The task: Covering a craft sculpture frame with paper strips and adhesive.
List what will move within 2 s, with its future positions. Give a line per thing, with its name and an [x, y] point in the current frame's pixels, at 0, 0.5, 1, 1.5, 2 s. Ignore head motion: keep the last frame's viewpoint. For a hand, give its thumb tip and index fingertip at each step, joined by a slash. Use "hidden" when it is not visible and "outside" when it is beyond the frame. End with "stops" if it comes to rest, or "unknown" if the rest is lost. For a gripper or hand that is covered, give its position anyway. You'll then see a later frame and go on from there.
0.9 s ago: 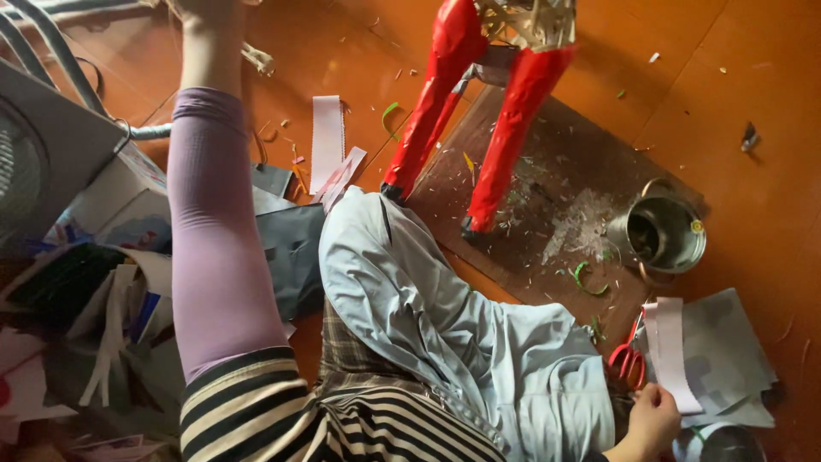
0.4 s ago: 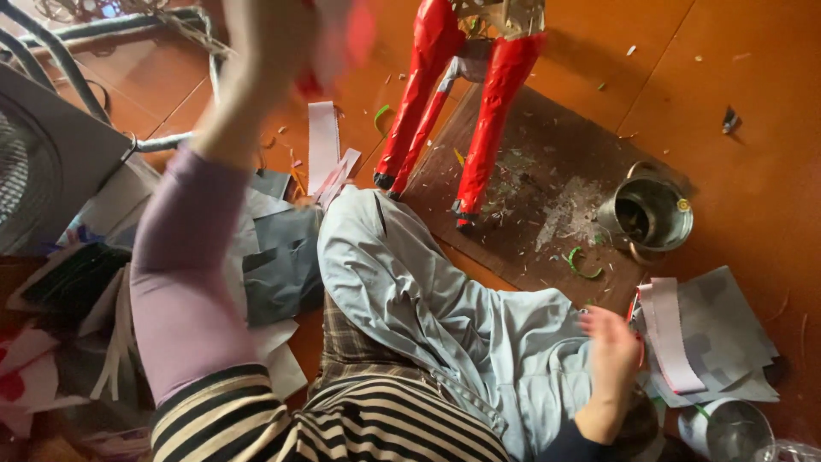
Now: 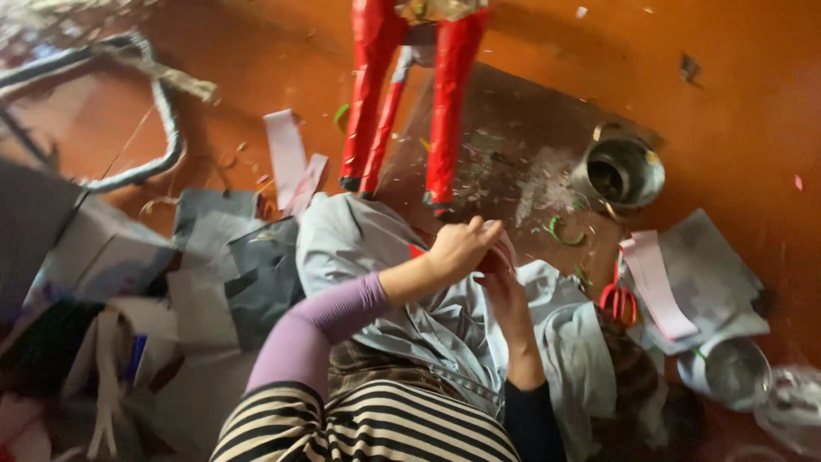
bunch of pale pink paper strips: [500, 249] [542, 271] [558, 211] [578, 208] [560, 209]
thin glue brush stick: [608, 200] [608, 200] [608, 200] [676, 215] [630, 227]
left hand: [482, 248]/[495, 226] [532, 278]/[546, 244] [532, 250]/[534, 245] [547, 253]/[542, 234] [534, 245]/[534, 245]
right hand: [481, 277]/[472, 260] [565, 270]/[550, 258] [651, 204]/[678, 186] [719, 238]/[714, 243] [658, 254]/[660, 246]

